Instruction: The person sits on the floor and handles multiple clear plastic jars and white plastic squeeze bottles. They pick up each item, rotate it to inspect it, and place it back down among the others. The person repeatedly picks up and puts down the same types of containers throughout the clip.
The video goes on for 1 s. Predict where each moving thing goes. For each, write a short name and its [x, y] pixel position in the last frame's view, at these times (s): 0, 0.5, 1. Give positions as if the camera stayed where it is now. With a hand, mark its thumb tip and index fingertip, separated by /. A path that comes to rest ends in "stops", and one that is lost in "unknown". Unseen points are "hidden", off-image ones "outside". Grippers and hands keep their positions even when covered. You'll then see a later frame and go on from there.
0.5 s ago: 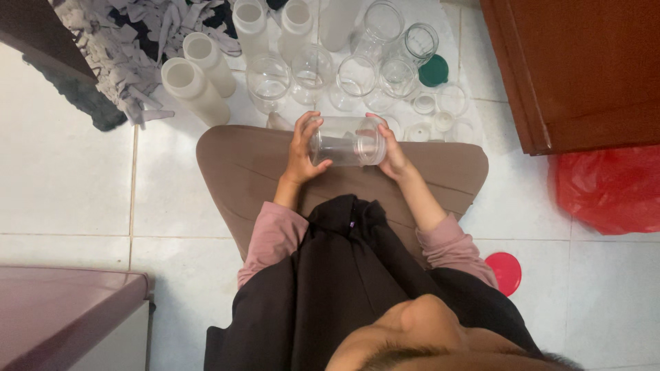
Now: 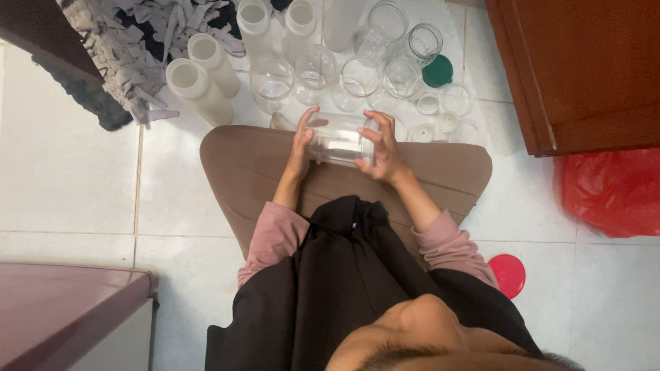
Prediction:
clear plastic jar with lid: [341, 140] [335, 132] [358, 131]
left hand: [308, 133]/[314, 110] [298, 134]/[303, 105] [349, 166]/[336, 119]
right hand: [354, 162]/[360, 128] [354, 160]/[370, 110] [361, 139]/[382, 99]

